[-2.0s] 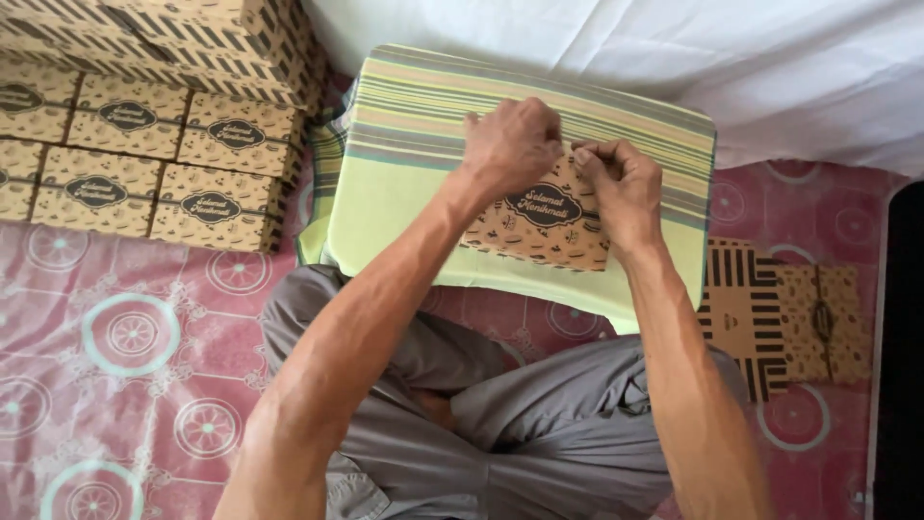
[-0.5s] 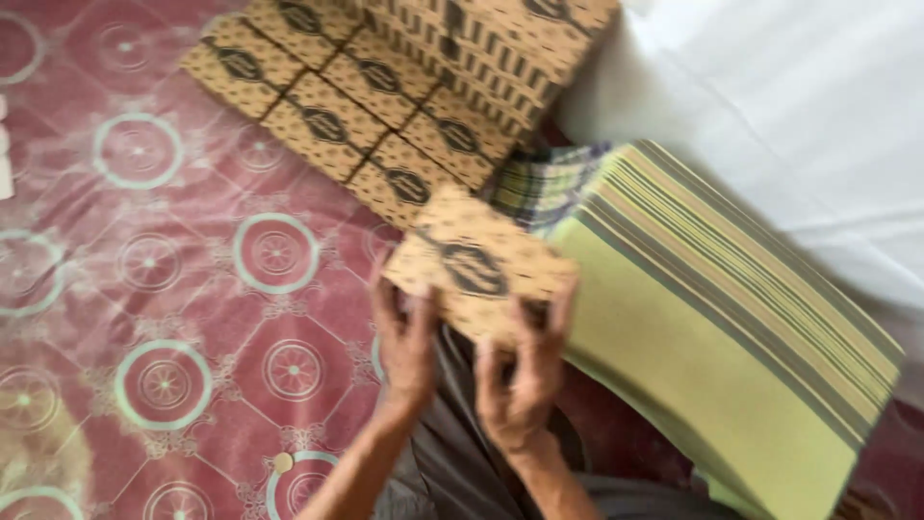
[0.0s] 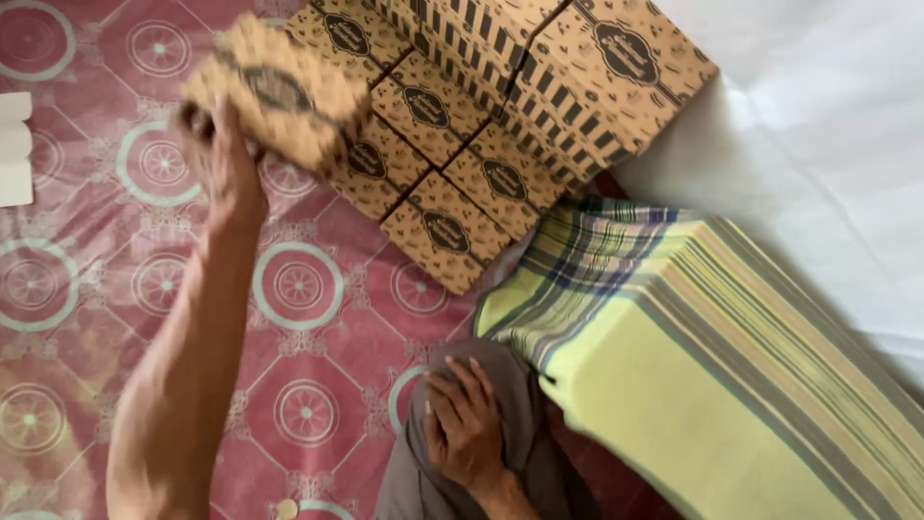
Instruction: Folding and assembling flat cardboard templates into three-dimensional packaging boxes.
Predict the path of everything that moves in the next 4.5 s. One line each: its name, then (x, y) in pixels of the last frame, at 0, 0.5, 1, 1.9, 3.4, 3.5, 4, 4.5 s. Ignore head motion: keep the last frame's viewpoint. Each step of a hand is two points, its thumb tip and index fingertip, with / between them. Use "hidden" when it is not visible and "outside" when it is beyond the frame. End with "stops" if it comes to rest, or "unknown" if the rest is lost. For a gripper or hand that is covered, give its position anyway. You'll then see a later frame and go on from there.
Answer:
assembled printed cardboard box: (277, 92) (329, 35) (361, 28) hidden hidden hidden hidden hidden
left hand: (235, 102)/(200, 97) (288, 13)/(228, 0) (369, 55)/(355, 0) (724, 389)/(755, 339) (670, 341)/(712, 319) (673, 336)/(715, 311) (655, 310)/(692, 286) (662, 320)/(701, 306)
right hand: (428, 407)/(423, 385) (425, 405)/(421, 391) (425, 406)/(421, 392) outside outside outside outside outside

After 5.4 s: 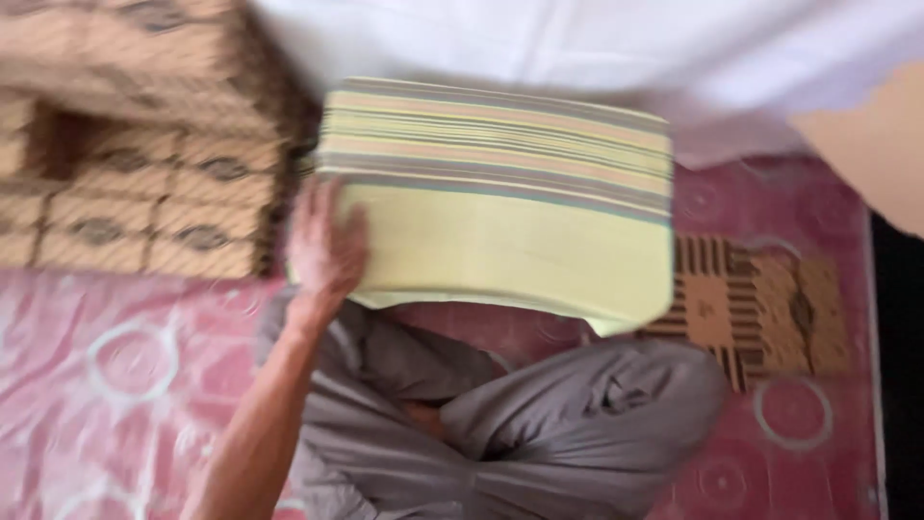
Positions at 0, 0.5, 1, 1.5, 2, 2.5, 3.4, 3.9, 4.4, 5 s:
flat cardboard box template: (672, 190) (624, 117) (440, 193) (520, 204) (452, 241) (471, 201) (480, 208) (477, 211) (477, 223) (482, 218)
left hand: (360, 213)/(342, 180) (302, 247)/(321, 250) (358, 331)/(373, 329) (465, 353)/(467, 330) (326, 290)/(320, 291) (357, 114)/(361, 114) (371, 138)/(369, 115) (379, 143)/(380, 131) (382, 173)/(380, 161) (419, 214)/(400, 162)

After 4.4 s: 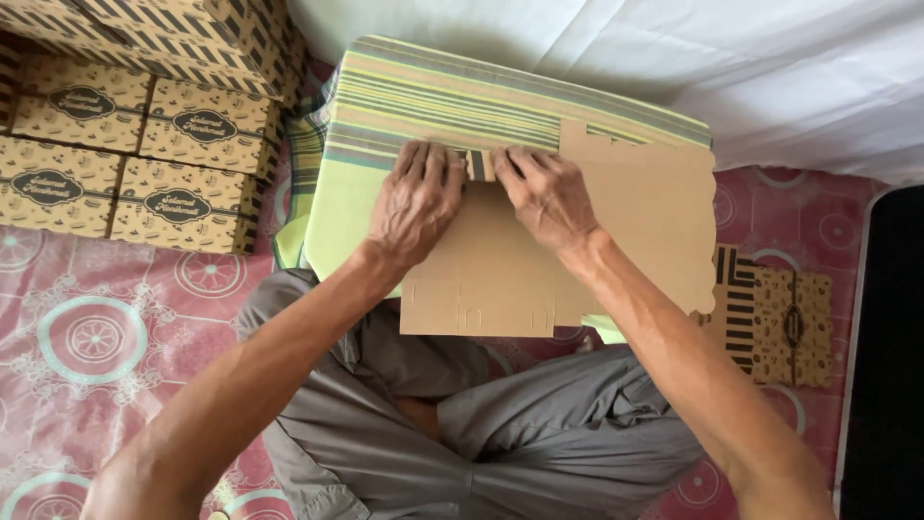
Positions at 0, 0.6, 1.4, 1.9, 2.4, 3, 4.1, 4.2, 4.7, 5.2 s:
flat cardboard box template: (552, 238) (557, 236) (562, 248) (518, 234) (509, 238) (504, 250) (495, 248) (494, 247) (493, 247) (501, 243)
left hand: (453, 163)/(453, 149) (479, 213)/(471, 153) (481, 172)/(480, 162) (503, 85)/(477, 91) (524, 158)/(542, 105) (542, 170)/(542, 179) (551, 219)/(562, 170) (551, 220)/(562, 168) (556, 217)/(565, 170) (479, 115)/(488, 77)
right hand: (509, 167)/(490, 153) (510, 222)/(493, 158) (716, 243)/(717, 243) (634, 213)/(648, 185) (608, 184)/(611, 147) (610, 184)/(607, 159) (579, 207)/(614, 166) (579, 219)/(609, 170) (565, 228)/(587, 176) (560, 237)/(585, 172)

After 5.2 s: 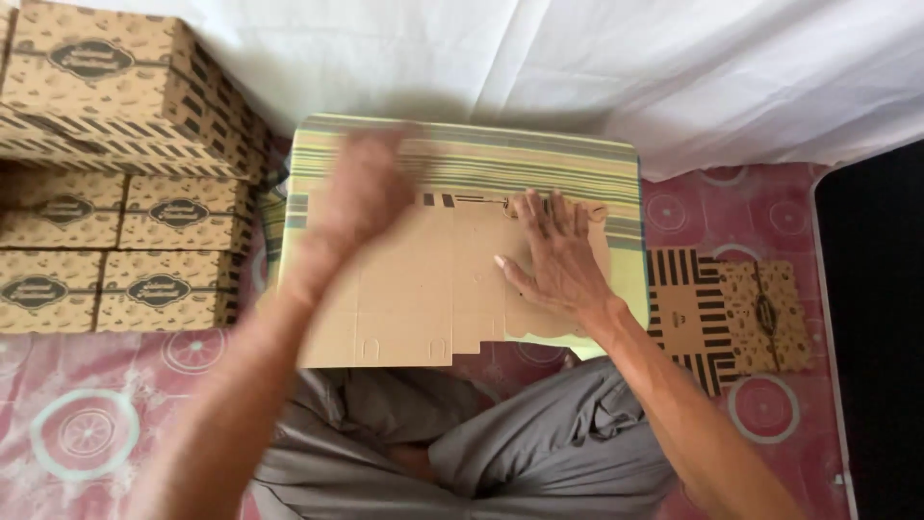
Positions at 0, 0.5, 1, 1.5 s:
left hand: (409, 161)/(411, 127) (389, 250)/(391, 198) (414, 242)/(401, 190) (383, 220)/(371, 179)
right hand: (503, 260)/(516, 198) (512, 193)/(507, 166) (439, 247)/(449, 187) (438, 256)/(455, 187)

